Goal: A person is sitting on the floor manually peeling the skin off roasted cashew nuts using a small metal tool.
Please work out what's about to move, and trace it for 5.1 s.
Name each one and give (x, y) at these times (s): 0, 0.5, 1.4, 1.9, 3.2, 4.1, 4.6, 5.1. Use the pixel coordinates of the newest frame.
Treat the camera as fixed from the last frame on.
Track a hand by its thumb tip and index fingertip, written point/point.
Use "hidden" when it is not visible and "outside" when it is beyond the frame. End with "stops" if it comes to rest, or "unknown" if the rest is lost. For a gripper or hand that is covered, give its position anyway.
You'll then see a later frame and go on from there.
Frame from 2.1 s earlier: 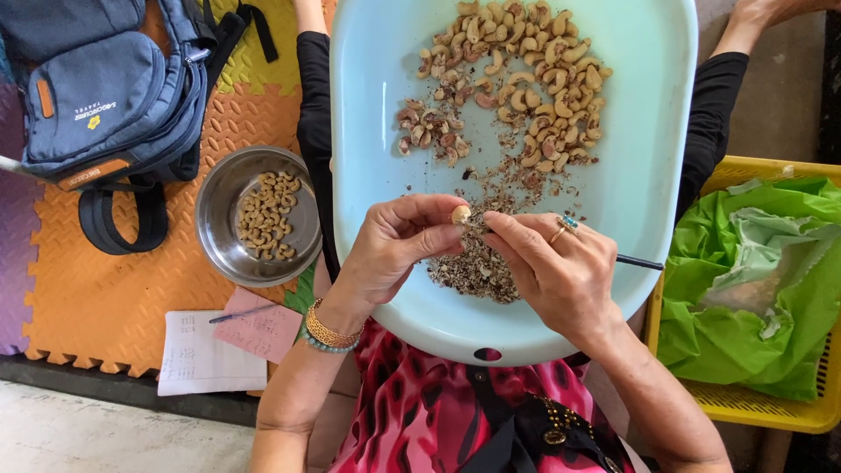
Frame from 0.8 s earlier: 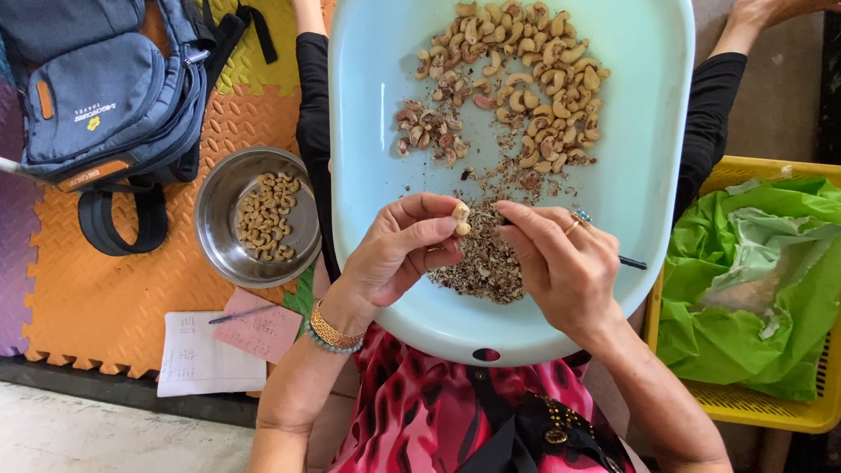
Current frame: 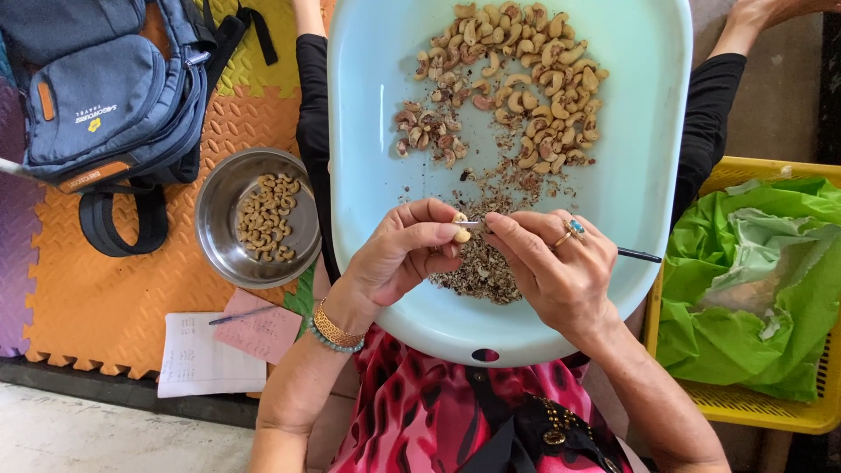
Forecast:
small black-handled peeling knife: (560, 240) (552, 243) (537, 235) (523, 232) (553, 238) (554, 239) (597, 209) (624, 214)
left hand: (448, 226)/(456, 218) (445, 232)/(453, 223) (451, 231)/(455, 208) (457, 229)/(462, 210) (444, 220)/(453, 205) (454, 227)/(457, 204) (476, 238)/(472, 227) (367, 244)/(382, 225)
right hand: (501, 225)/(490, 214) (498, 226)/(488, 214) (506, 220)/(494, 211) (489, 223)/(482, 210) (496, 222)/(481, 206) (495, 229)/(479, 216) (600, 203)/(588, 186) (640, 195)/(632, 176)

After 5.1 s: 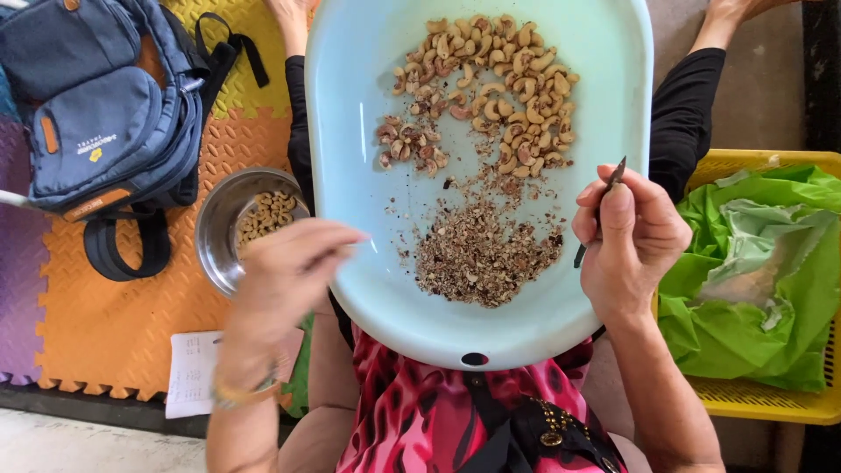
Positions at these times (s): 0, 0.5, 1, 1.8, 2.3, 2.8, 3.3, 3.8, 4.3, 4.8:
small black-handled peeling knife: (599, 213) (593, 211) (598, 212) (594, 214) (528, 230) (529, 239) stops
cashew nut: hidden hidden hidden (508, 108) (462, 195) (450, 214) (440, 216) (439, 220) stops
left hand: (351, 256)/(364, 236) (257, 218)/(239, 179) (497, 102)/(503, 87) (505, 113)/(515, 103) (455, 223)/(466, 187) (448, 236)/(457, 198) (439, 233)/(448, 200) (437, 237)/(446, 204) (437, 248)/(443, 209) (434, 244)/(443, 206)
right hand: (613, 193)/(604, 176) (610, 191)/(601, 173) (613, 193)/(602, 173) (609, 189)/(594, 167) (501, 219)/(491, 204) (485, 237)/(473, 219) (482, 238)/(467, 220) (476, 239)/(463, 223) (475, 237)/(460, 221) (481, 230)/(472, 217)

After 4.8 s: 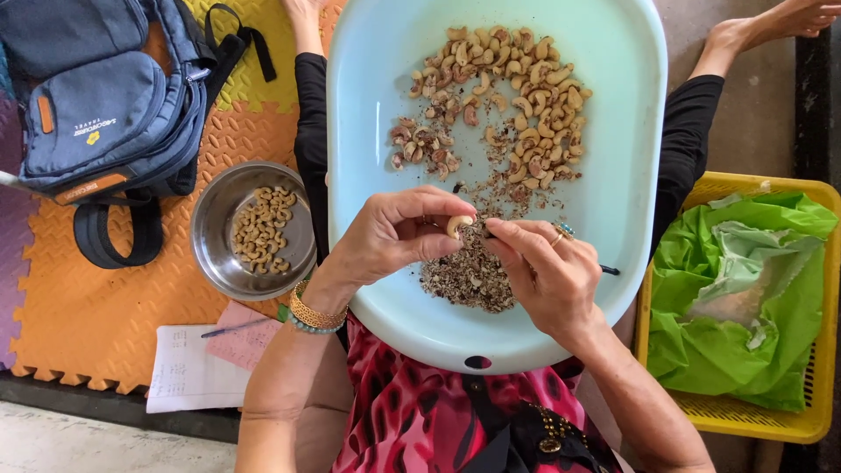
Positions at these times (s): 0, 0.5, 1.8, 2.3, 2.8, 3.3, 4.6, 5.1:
small black-handled peeling knife: (544, 251) (543, 251) (536, 252) (530, 252) (527, 249) (531, 250) (521, 245) (512, 246)
right hand: (500, 235)/(493, 222) (499, 231)/(491, 220) (494, 241)/(484, 227) (488, 242)/(481, 232) (498, 237)/(486, 225) (494, 235)/(484, 222) (497, 239)/(488, 228) (481, 245)/(478, 232)

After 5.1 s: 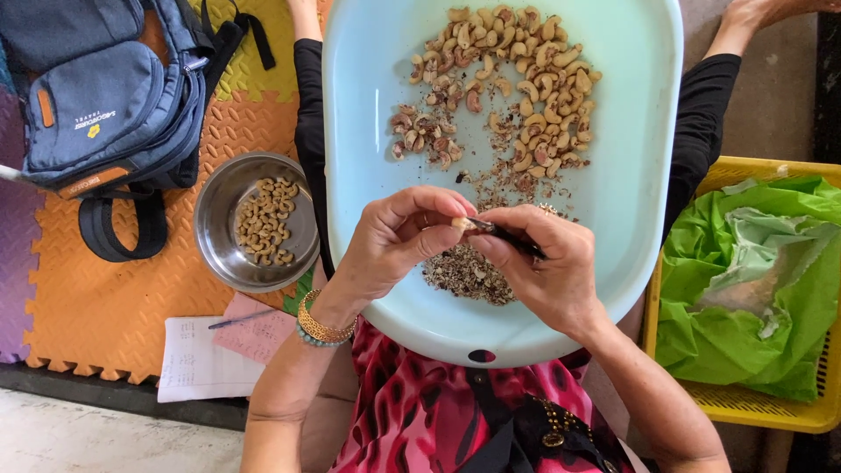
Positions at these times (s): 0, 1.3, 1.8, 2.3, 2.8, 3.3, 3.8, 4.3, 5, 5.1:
small black-handled peeling knife: (513, 238) (527, 238) (533, 244) (532, 244) (531, 243) (529, 246) (529, 243) (530, 248) (596, 225) (598, 226)
left hand: (455, 233)/(457, 212) (455, 243)/(450, 218) (457, 241)/(449, 207) (454, 233)/(445, 200) (450, 223)/(451, 195) (447, 220)/(452, 193) (441, 222)/(450, 194) (446, 231)/(449, 199) (283, 200)/(253, 182) (274, 174)/(246, 156)
right hand: (480, 238)/(478, 224) (497, 228)/(480, 211) (495, 225)/(481, 207) (492, 222)/(478, 209) (491, 222)/(477, 208) (491, 224)/(473, 218) (495, 225)/(478, 214) (492, 236)/(477, 229) (614, 200)/(588, 185) (613, 200)/(589, 184)

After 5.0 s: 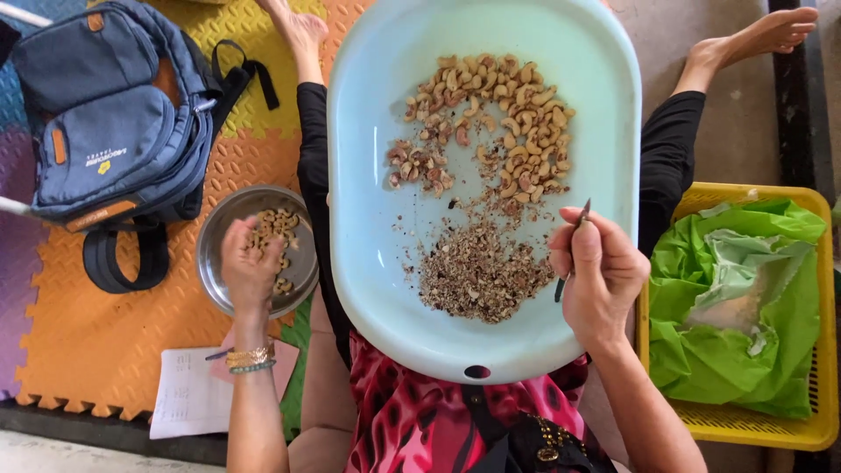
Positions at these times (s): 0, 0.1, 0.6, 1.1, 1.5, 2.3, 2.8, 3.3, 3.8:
small black-handled peeling knife: (572, 250) (573, 251) (572, 255) (568, 241) (538, 235) (536, 261) stops
cashew nut: hidden hidden hidden (499, 109) (489, 223) (468, 221) (466, 225) stops
left hand: (284, 233)/(256, 216) (278, 208)/(252, 192) (472, 112)/(474, 105) (495, 116)/(508, 96) (479, 233)/(496, 205) (473, 248)/(470, 206) (474, 251)/(469, 211) (470, 251)/(467, 215) (464, 248)/(460, 214)
right hand: (585, 227)/(563, 214) (585, 227)/(564, 213) (581, 228)/(562, 212) (571, 224)/(551, 209) (517, 233)/(510, 212) (503, 245)/(492, 228) (498, 247)/(490, 233) (498, 246)/(490, 231) (493, 240)/(484, 227)

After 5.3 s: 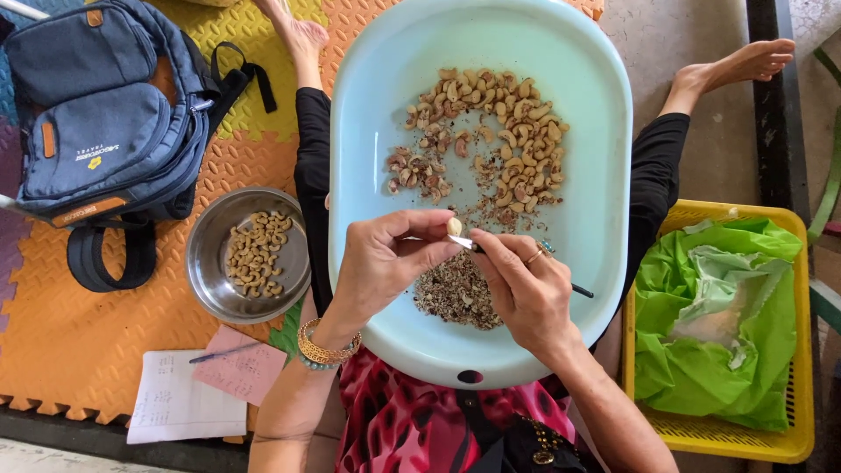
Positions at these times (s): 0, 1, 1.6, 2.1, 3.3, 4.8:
small black-handled peeling knife: (520, 265) (516, 265) (520, 266) (520, 266) (508, 258) (501, 267)

